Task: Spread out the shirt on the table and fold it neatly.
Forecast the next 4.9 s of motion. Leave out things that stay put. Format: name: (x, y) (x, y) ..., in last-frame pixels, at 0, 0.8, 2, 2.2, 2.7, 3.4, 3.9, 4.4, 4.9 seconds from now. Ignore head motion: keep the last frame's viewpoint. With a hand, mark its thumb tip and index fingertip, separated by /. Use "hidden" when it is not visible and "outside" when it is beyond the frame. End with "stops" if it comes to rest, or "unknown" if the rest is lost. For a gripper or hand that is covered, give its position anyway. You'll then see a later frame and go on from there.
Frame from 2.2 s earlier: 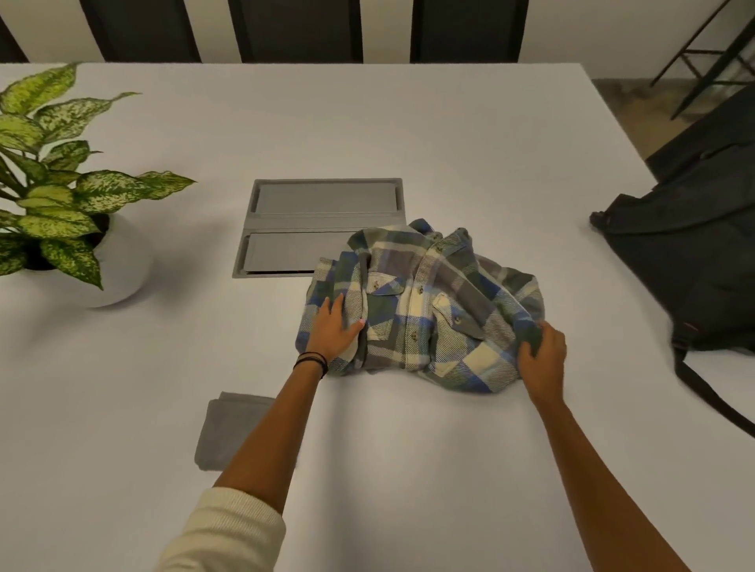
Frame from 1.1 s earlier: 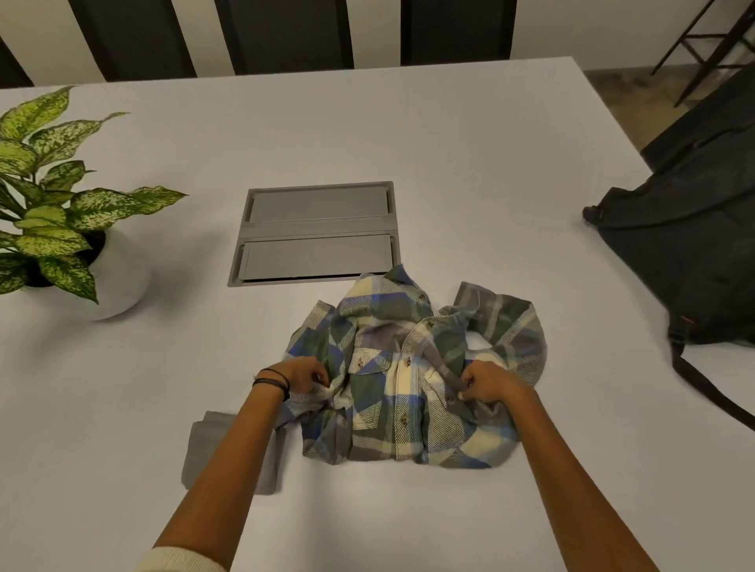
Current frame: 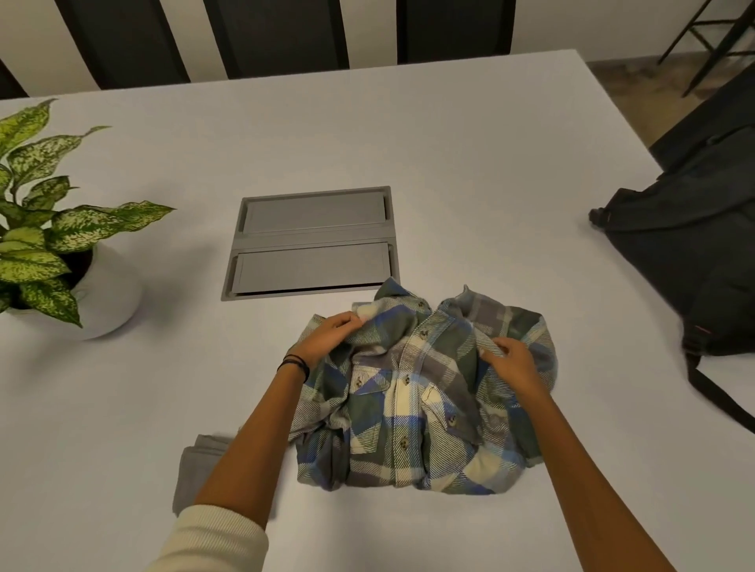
plaid flannel shirt: (419, 395) (414, 418) (431, 463) (438, 463) (433, 446) (421, 434) (400, 310) (406, 56) (433, 180)
left hand: (362, 317)/(366, 324) (338, 376)/(336, 378) (346, 437)/(337, 413) (347, 430)/(337, 397) (304, 409)/(302, 393) (300, 347)/(313, 365) (271, 183)/(294, 241) outside (272, 136)/(273, 130)
right hand: (482, 350)/(483, 346) (501, 373)/(488, 361) (542, 405)/(524, 395) (567, 400)/(545, 391) (564, 419)/(545, 419) (558, 392)/(551, 390) (516, 178)/(503, 179) outside (655, 67)/(634, 66)

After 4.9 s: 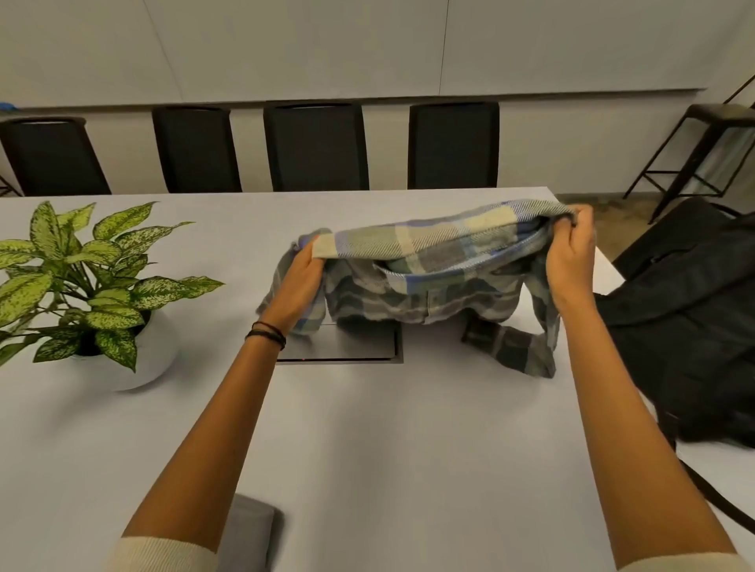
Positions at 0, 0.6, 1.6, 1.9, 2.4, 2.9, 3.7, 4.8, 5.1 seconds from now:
plaid flannel shirt: (431, 271) (426, 360) (431, 441) (432, 448) (431, 458) (431, 461) (434, 480) (455, 485) (458, 487)
left hand: (328, 238)/(326, 234) (325, 377)/(336, 380) (339, 558)/(346, 547) outside/(340, 566) outside outside outside outside outside
right hand: (565, 215)/(556, 212) (575, 357)/(558, 348) (582, 531)/(571, 524) (587, 568)/(584, 538) outside outside outside outside outside

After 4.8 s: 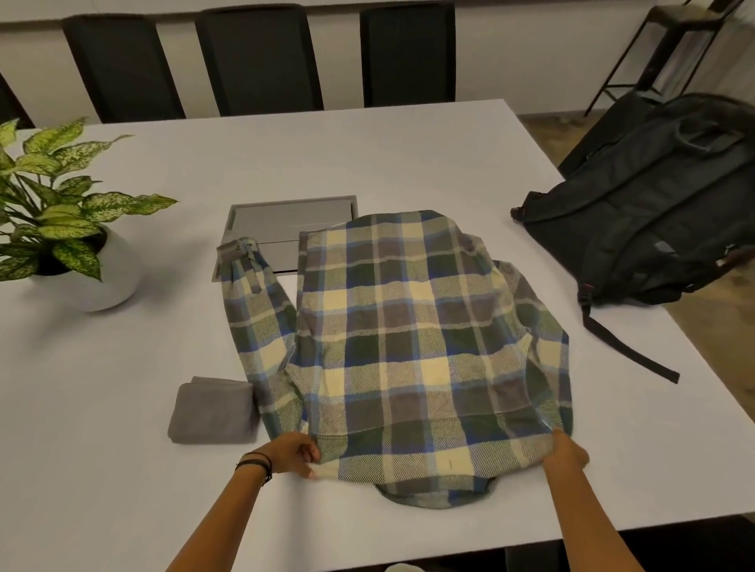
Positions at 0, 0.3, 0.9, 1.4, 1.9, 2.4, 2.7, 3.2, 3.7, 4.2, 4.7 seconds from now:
plaid flannel shirt: (407, 351) (409, 352) (404, 353) (402, 343) (399, 331) (393, 326) (391, 323) (395, 326) (406, 334) stops
left hand: (310, 474)/(316, 461) (312, 473)/(315, 459) (306, 469)/(315, 463) (336, 353)/(344, 347) (324, 291)/(325, 283) (315, 253)/(309, 247) (313, 245)/(313, 240) (309, 248)/(304, 235) (322, 284)/(323, 268) (304, 315)/(303, 299) (295, 310)/(294, 302)
right hand: (551, 434)/(556, 448) (546, 423)/(575, 417) (500, 399)/(502, 395) (497, 308)/(497, 301) (479, 254)/(494, 251) (465, 234)/(473, 243) (470, 227)/(470, 220) (478, 232)/(486, 213) (423, 272)/(417, 256) (388, 297)/(380, 284) (377, 272)/(370, 267)

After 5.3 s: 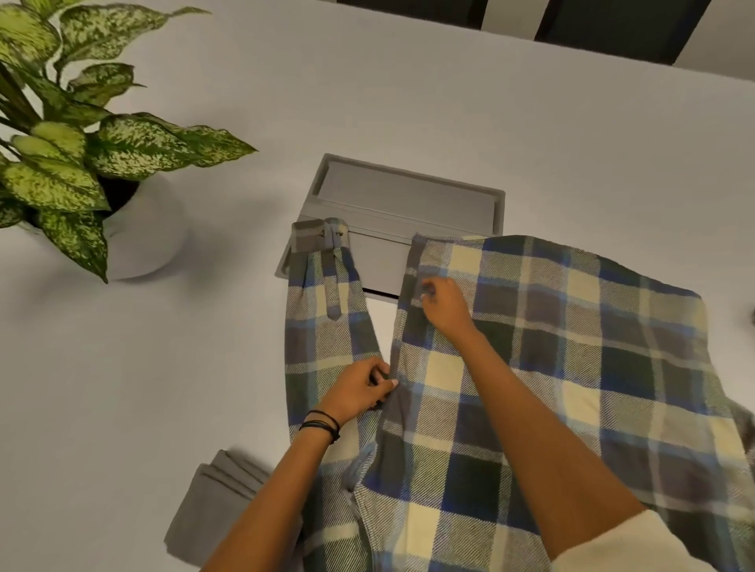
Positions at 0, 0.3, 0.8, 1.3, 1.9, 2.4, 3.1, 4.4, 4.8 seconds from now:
plaid flannel shirt: (531, 436) (534, 433) (545, 442) (564, 456) (573, 459) (570, 465) (576, 479) (591, 523) (593, 520)
left hand: (395, 380)/(389, 376) (408, 383)/(393, 387) (422, 421)/(412, 411) (503, 461)/(493, 451) (573, 482)/(560, 457) (558, 479)/(561, 455) (532, 487)/(546, 466) outside outside
right hand: (425, 294)/(424, 284) (400, 279)/(422, 271) (442, 268)/(439, 246) (518, 272)/(507, 259) (564, 291)/(557, 276) (568, 298)/(558, 287) (583, 398)/(570, 380) (525, 496)/(517, 489) (565, 512)/(553, 508)

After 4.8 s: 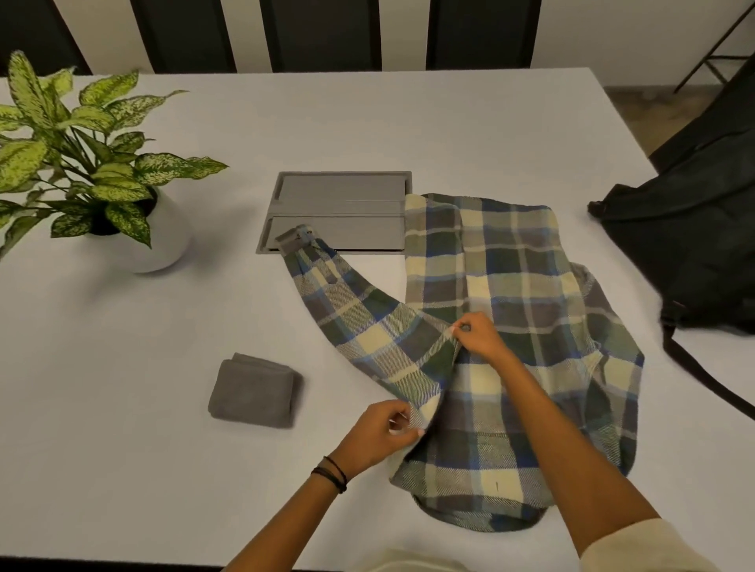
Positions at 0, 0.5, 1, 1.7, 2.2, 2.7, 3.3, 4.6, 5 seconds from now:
plaid flannel shirt: (493, 354) (498, 357) (499, 357) (503, 362) (501, 367) (501, 372) (500, 370) (500, 336) (498, 327)
left hand: (418, 425)/(413, 417) (470, 450)/(459, 443) (476, 474)/(472, 464) (437, 440)/(440, 437) (434, 462)/(418, 475) (414, 468)/(409, 466) (397, 453)/(396, 452) (326, 289)/(309, 279) (322, 276)/(316, 266)
right hand: (454, 331)/(450, 335) (481, 346)/(478, 353) (490, 360)/(486, 362) (498, 387)/(494, 375) (474, 442)/(492, 443) (474, 444)/(496, 454) (472, 434)/(490, 447) (439, 329)/(437, 318) (438, 336)/(435, 328)

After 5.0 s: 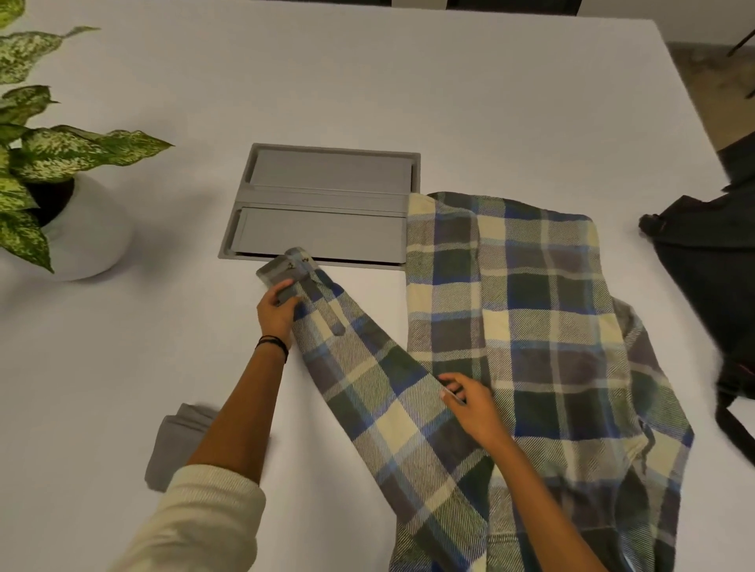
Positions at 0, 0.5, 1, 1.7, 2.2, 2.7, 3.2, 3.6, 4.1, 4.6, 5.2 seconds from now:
plaid flannel shirt: (519, 389) (522, 398) (525, 399) (527, 387) (527, 384) (527, 385) (526, 399) (527, 417) (519, 433) (519, 436) (522, 439)
left hand: (299, 299)/(293, 285) (301, 282)/(295, 264) (324, 253)/(321, 228) (425, 221)/(431, 194) (443, 245)/(446, 223) (431, 277)/(434, 253) (420, 302)/(422, 284) (427, 372)/(435, 362) (452, 512)/(461, 497) (454, 554)/(466, 550) outside/(461, 561)
right hand: (441, 391)/(437, 377) (445, 392)/(442, 381) (466, 392)/(462, 384) (509, 403)/(510, 403) (512, 407)/(514, 406) (510, 407)/(510, 405) (514, 409)/(510, 399) (518, 419)/(521, 398) (521, 432)/(522, 409) (529, 417)/(524, 400) (523, 419)/(521, 399)

